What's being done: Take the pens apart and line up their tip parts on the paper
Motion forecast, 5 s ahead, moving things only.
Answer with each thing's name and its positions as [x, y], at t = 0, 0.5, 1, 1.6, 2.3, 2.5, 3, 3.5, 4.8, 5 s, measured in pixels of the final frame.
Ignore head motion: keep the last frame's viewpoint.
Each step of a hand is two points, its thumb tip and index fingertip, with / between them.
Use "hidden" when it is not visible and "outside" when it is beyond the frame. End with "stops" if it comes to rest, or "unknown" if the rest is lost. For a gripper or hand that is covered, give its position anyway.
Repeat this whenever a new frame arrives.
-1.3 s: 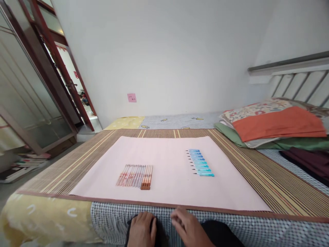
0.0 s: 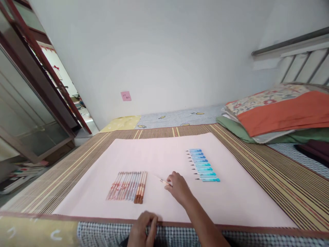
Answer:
peach pen barrel with brown end: [165, 182] [172, 175] [176, 167] [176, 166] [179, 165] [180, 165] [182, 165] [182, 166] [177, 167] [169, 171]
white pen refill: hidden hidden hidden hidden hidden hidden hidden [170, 168] [163, 164] [163, 165]
translucent pen tip section: hidden hidden hidden hidden hidden [167, 173] [167, 170] [164, 169] [158, 169] [158, 170]
left hand: [154, 217]/[157, 223] [160, 168]/[163, 172] [173, 175]/[168, 178] [173, 174]/[170, 180] [173, 171]/[172, 174] [172, 171]/[169, 173] [171, 170]/[169, 167] [169, 168]/[168, 168] [158, 162]/[160, 169] [158, 163]/[161, 168]
right hand: [168, 185]/[168, 184] [176, 167]/[178, 172] [175, 165]/[173, 171] [173, 165]/[172, 169] [175, 165]/[175, 170] [176, 165]/[175, 168] [176, 164]/[175, 167] [175, 165]/[174, 166] [178, 164]/[176, 165] [170, 170]/[169, 169]

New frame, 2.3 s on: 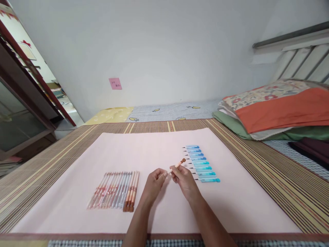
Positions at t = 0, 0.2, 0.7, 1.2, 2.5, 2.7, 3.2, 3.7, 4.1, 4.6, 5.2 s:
peach pen barrel with brown end: [177, 166] [178, 166] [180, 166] [180, 167] [174, 169] [165, 173] [154, 183] [163, 191] stops
white pen refill: hidden hidden hidden [166, 170] [157, 164] [157, 165] [153, 162] [166, 167] [173, 166] [174, 172] [167, 177]
translucent pen tip section: hidden [162, 174] [162, 171] [158, 170] [151, 171] [151, 171] [147, 169] [157, 170] [158, 169] [163, 166] [164, 170]
left hand: [169, 172]/[168, 176] [168, 173]/[164, 174] [168, 172]/[164, 168] [165, 170]/[163, 169] [151, 162]/[154, 169] [152, 163]/[155, 168] [145, 162]/[150, 171] [156, 161]/[161, 171] [156, 161]/[160, 171] [160, 163]/[166, 169] [163, 164]/[165, 174]
right hand: [172, 166]/[171, 170] [172, 166]/[170, 168] [173, 165]/[171, 167] [172, 166]/[170, 167] [175, 165]/[173, 165] [166, 172]/[165, 170] [153, 182]/[158, 185] [170, 167]/[171, 162] [180, 162]/[180, 164] [176, 165]/[177, 168] [170, 170]/[166, 168]

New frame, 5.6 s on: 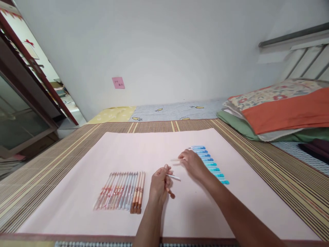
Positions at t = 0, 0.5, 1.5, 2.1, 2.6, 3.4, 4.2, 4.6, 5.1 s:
white pen refill: [173, 177] [173, 174] [172, 173] [170, 172] [174, 150] [173, 149] stops
translucent pen tip section: [176, 160] [175, 148] [174, 146] [174, 146] [174, 146] [174, 146] [174, 146] [174, 146] hidden
right hand: [182, 159]/[179, 160] [180, 147]/[178, 148] [177, 164]/[177, 168] [177, 175]/[177, 179] [181, 150]/[180, 152] [179, 148]/[179, 149] [177, 148]/[176, 148] [188, 137]/[185, 137] [178, 149]/[176, 149]

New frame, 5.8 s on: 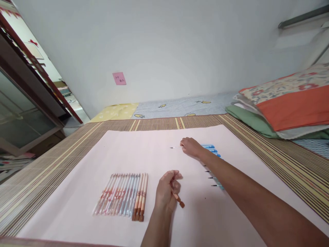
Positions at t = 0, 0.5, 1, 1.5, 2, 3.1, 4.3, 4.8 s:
peach pen barrel with brown end: [177, 198] [178, 199] [178, 199] [178, 198] [178, 199] [178, 199] [174, 189] [172, 183]
left hand: [175, 170]/[177, 173] [176, 170]/[177, 173] [176, 170]/[178, 173] [176, 170]/[178, 173] [176, 170]/[178, 173] [177, 170]/[178, 173] [162, 163]/[169, 166] [152, 163]/[164, 162]
right hand: [185, 147]/[182, 148] [186, 147]/[183, 149] [186, 144]/[183, 147] [185, 145]/[183, 148] [188, 142]/[185, 144] [184, 147]/[184, 148] [182, 160]/[181, 162] [174, 187]/[175, 187]

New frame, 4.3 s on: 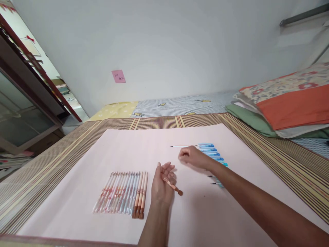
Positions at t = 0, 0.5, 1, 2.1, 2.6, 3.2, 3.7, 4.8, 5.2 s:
peach pen barrel with brown end: [173, 187] [171, 181] [182, 148] stops
left hand: [162, 161]/[169, 164] [152, 161]/[163, 160] [158, 164]/[164, 163] [160, 165]/[166, 164] stops
right hand: [182, 158]/[181, 160] [174, 185]/[174, 185] [184, 148]/[184, 151] [184, 147]/[185, 148] [189, 147]/[188, 147] [188, 147]/[187, 147] [184, 150]/[182, 150] [171, 189]/[167, 191] [171, 184]/[167, 186]

